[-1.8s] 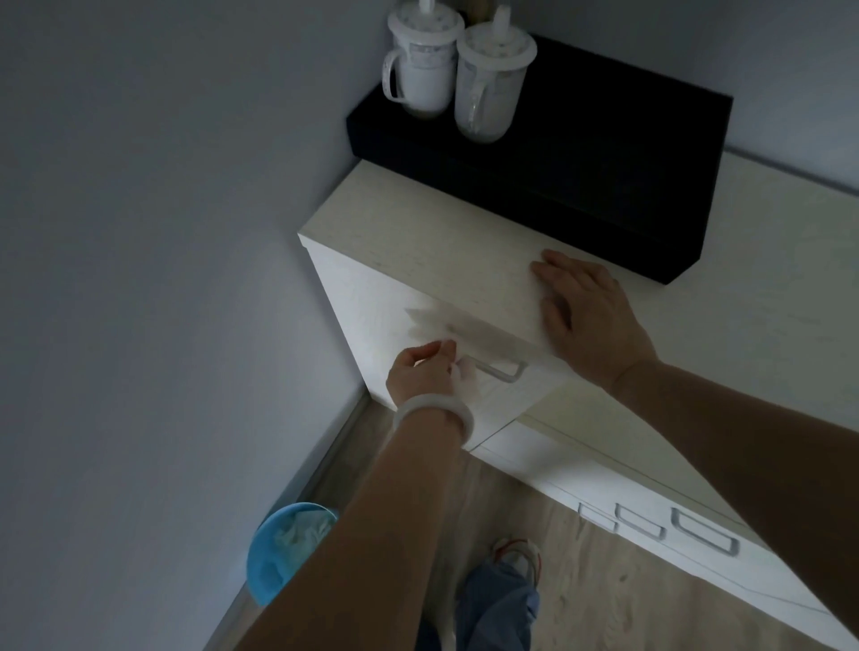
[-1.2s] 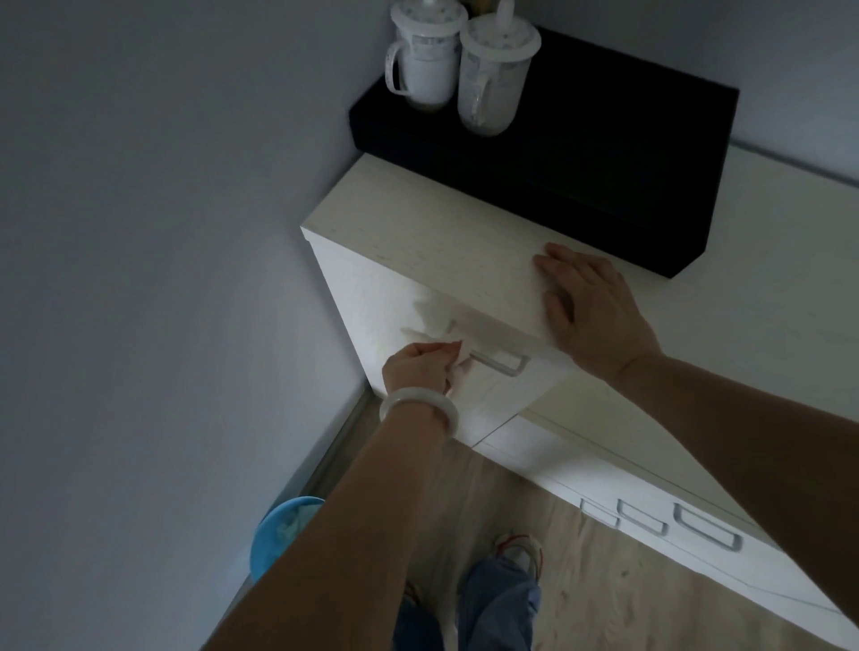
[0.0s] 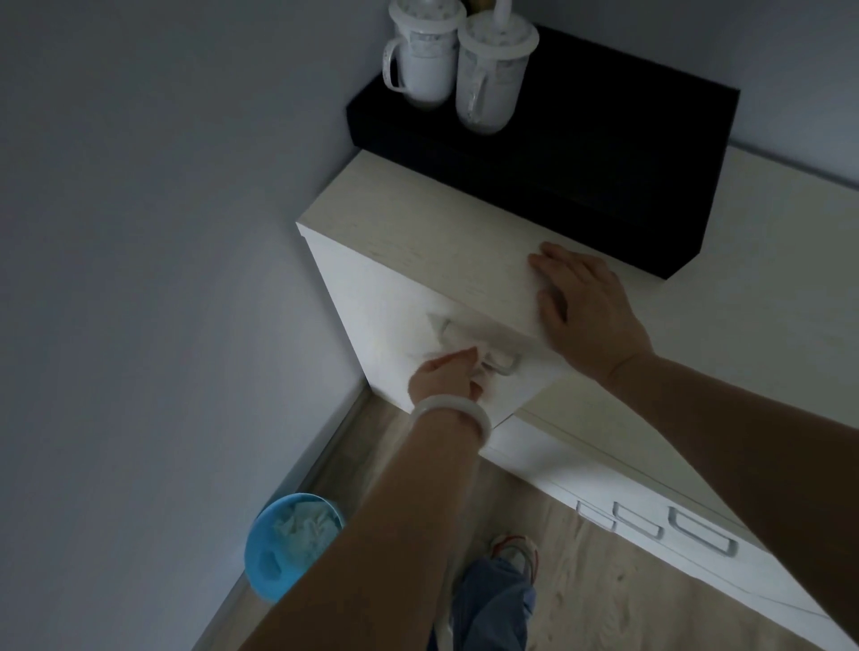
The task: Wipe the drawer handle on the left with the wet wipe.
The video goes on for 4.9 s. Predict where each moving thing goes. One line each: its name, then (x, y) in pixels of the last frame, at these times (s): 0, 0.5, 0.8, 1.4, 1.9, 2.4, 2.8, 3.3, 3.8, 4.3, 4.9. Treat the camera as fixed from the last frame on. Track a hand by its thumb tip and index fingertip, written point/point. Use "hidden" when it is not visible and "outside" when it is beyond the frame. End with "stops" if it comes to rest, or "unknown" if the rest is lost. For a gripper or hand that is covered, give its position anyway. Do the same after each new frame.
white wet wipe: (479, 356) (533, 374) (518, 375) (515, 387) (473, 351) (459, 343) (439, 337) (448, 346) (436, 334) (447, 334) (447, 346)
left hand: (486, 358)/(476, 357) (533, 367)/(526, 365) (526, 367)/(518, 363) (516, 367)/(509, 370) (478, 348)/(475, 346) (469, 339)/(461, 345) (458, 336)/(447, 332) (457, 336)/(443, 333) (423, 324)/(442, 323) (451, 327)/(444, 329) (463, 354)/(447, 344)

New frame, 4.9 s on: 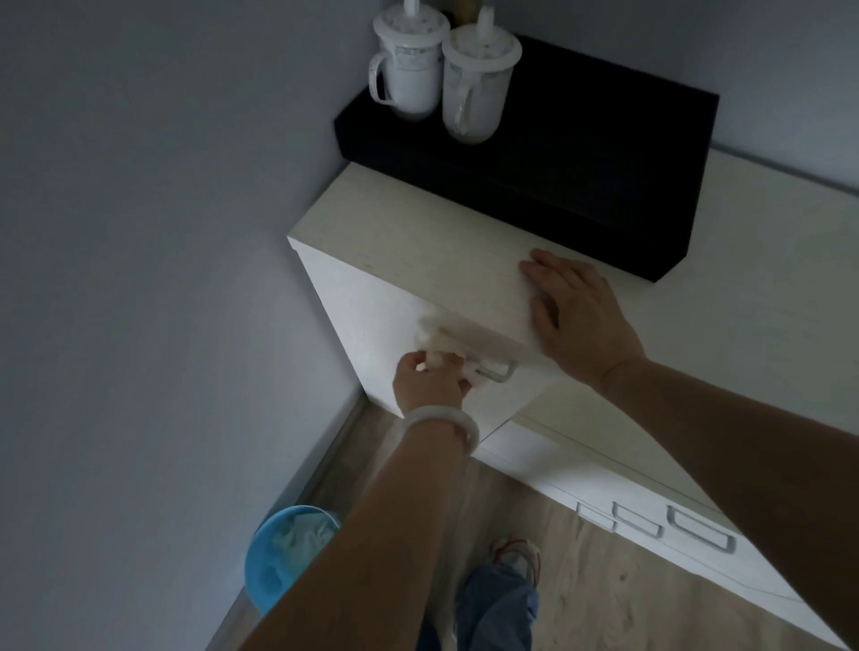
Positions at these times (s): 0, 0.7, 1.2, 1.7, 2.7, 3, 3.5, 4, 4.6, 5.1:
white wet wipe: (443, 354) (477, 367) (436, 348) (476, 401) (455, 359) (480, 361) (452, 364) (462, 371) (509, 389) (496, 378)
left hand: (459, 362)/(443, 352) (474, 347)/(478, 349) (427, 349)/(441, 341) (484, 420)/(470, 385) (462, 366)/(456, 349) (490, 406)/(497, 374) (431, 359)/(446, 338) (461, 366)/(466, 350) (502, 386)/(506, 374) (493, 378)/(493, 369)

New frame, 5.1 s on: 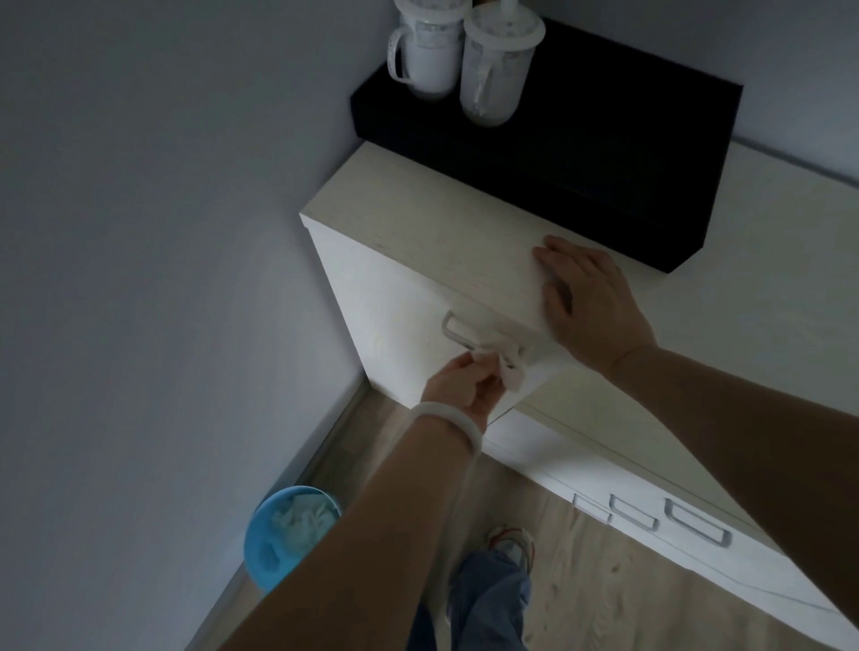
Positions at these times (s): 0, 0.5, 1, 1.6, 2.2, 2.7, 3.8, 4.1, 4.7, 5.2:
white wet wipe: (503, 362) (456, 325) (509, 354) (468, 339) (497, 350) (471, 340) (474, 358) (454, 344) (485, 355) (492, 377)
left hand: (500, 363)/(501, 354) (459, 327)/(460, 309) (508, 352)/(511, 346) (466, 341)/(473, 329) (495, 365)/(502, 341) (471, 349)/(480, 329) (485, 350)/(460, 345) (461, 334)/(440, 333) (492, 344)/(475, 354) (502, 369)/(483, 371)

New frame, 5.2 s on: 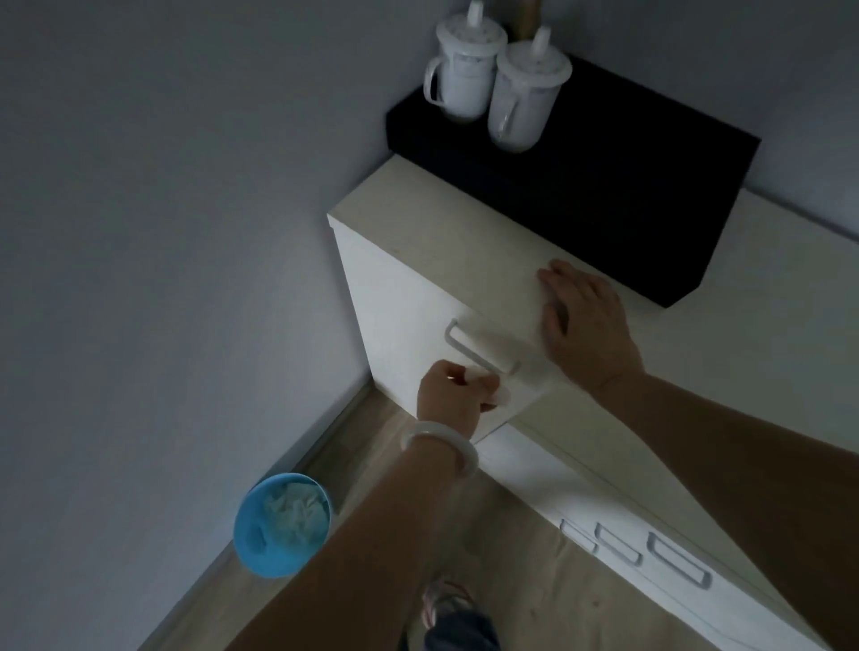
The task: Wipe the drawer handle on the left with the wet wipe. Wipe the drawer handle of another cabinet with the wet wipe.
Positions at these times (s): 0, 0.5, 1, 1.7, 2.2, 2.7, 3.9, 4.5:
white wet wipe: (486, 387) (435, 431) outside hidden hidden hidden hidden hidden
left hand: (496, 380)/(478, 379) (436, 414)/(416, 415) outside unknown
right hand: (552, 304)/(547, 273) (553, 326)/(544, 303) outside unknown

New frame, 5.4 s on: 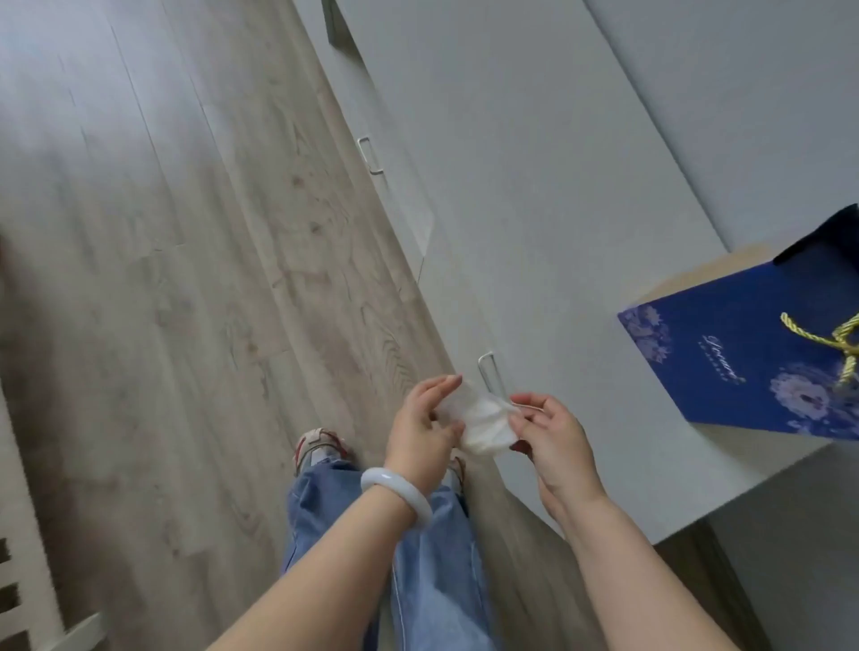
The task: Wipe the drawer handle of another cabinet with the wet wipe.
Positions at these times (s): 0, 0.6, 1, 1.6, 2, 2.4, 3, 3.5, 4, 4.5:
white wet wipe: (479, 419) (483, 370) (495, 382) (499, 388) (492, 377) (490, 370) (503, 402) (500, 397) (484, 370) (485, 370)
left hand: (457, 427)/(463, 378) (470, 365)/(462, 329) (484, 357)/(488, 359) (487, 360)/(492, 367) (489, 366)/(492, 361) (487, 355)/(478, 341) (499, 387)/(505, 394) (499, 383)/(505, 388) (497, 372)/(471, 356) (494, 361)/(491, 359)
right hand: (513, 421)/(511, 404) (518, 295)/(527, 271) (517, 297)/(528, 268) (516, 296)/(529, 267) (515, 305)/(532, 272) stops

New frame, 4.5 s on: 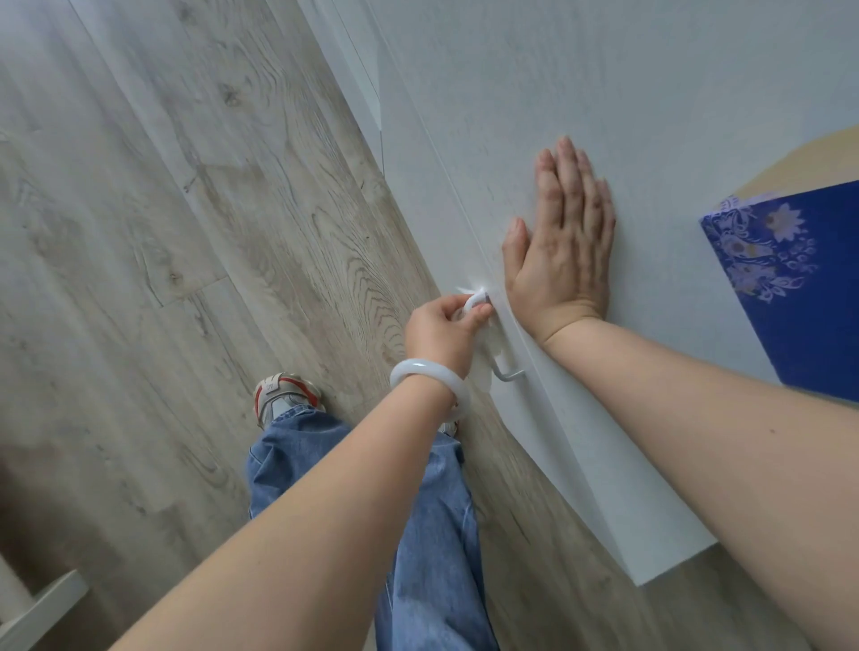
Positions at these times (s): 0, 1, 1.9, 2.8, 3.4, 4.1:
white wet wipe: (476, 315) (476, 358) (517, 391) (471, 332) (495, 368) (490, 357)
left hand: (490, 302)/(485, 296) (477, 321)/(481, 348) (520, 372)/(523, 379) (480, 299)/(467, 318) (513, 363)/(500, 382) (500, 346)/(495, 352)

